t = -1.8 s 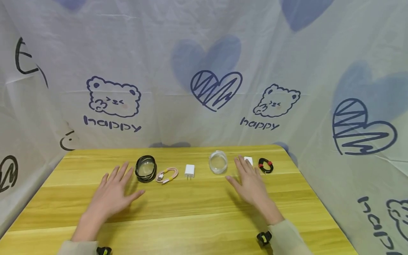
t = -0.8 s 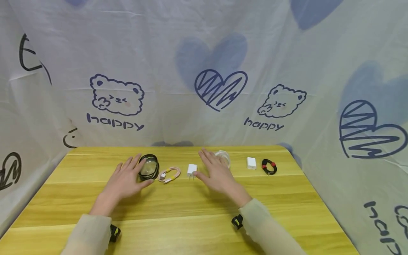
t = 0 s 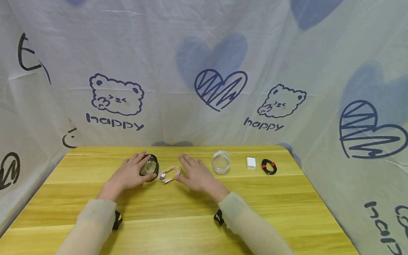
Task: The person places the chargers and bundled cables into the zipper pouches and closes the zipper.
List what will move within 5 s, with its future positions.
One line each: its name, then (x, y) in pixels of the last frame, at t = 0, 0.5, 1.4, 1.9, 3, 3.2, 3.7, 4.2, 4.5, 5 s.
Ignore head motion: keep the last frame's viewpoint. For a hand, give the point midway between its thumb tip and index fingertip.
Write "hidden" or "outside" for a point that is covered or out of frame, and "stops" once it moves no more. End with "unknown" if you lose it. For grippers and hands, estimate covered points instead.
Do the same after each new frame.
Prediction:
clear zipper pouch with black trim: (149, 167) (149, 167) (150, 169) (150, 174) (155, 182) (158, 183) (162, 187) (166, 188) (169, 187) (171, 189)
coiled pink cable with yellow ties: (169, 174) (169, 174) (166, 175) (167, 179) (176, 181) (177, 181) (176, 186) (175, 189) (177, 190) (175, 193)
right hand: (177, 163) (172, 169) (166, 173) (167, 176) (175, 177) (176, 177) (175, 181) (174, 186) (175, 186) (173, 189)

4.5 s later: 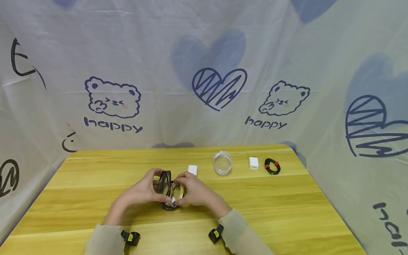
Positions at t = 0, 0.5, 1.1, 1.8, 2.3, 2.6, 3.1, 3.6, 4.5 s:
right hand: (175, 189) (173, 192) (174, 193) (177, 179) (188, 168) (190, 170) stops

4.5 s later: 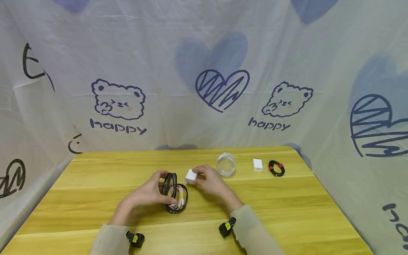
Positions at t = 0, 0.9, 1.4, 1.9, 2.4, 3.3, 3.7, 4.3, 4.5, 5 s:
clear zipper pouch with black trim: (175, 193) (174, 194) (174, 193) (174, 193) (175, 194) (177, 195) (176, 196) (177, 197) (179, 198) (182, 199)
white wall charger: (191, 176) (179, 189) (177, 192) (176, 192) (174, 192) (177, 193) (176, 192) (178, 193) (180, 193) (183, 196)
left hand: (173, 182) (172, 182) (172, 182) (173, 182) (177, 184) (181, 186) (172, 184) (174, 189) (176, 189) (179, 188)
right hand: (192, 174) (179, 186) (178, 189) (179, 185) (183, 173) (182, 183) (182, 183) (183, 185) (184, 183) (186, 182)

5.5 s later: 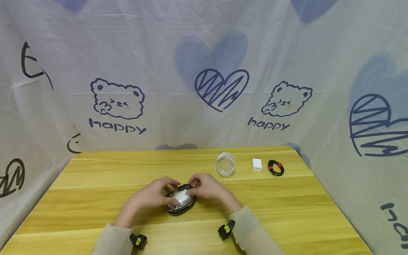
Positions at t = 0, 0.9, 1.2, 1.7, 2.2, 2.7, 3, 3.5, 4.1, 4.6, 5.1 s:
left hand: (180, 190) (180, 195) (180, 195) (180, 195) (184, 196) (184, 197) (184, 197) (184, 196) (185, 196) (188, 193) (188, 193)
right hand: (187, 186) (189, 182) (189, 186) (191, 188) (192, 187) (193, 187) (194, 188) (199, 194) (197, 190) stops

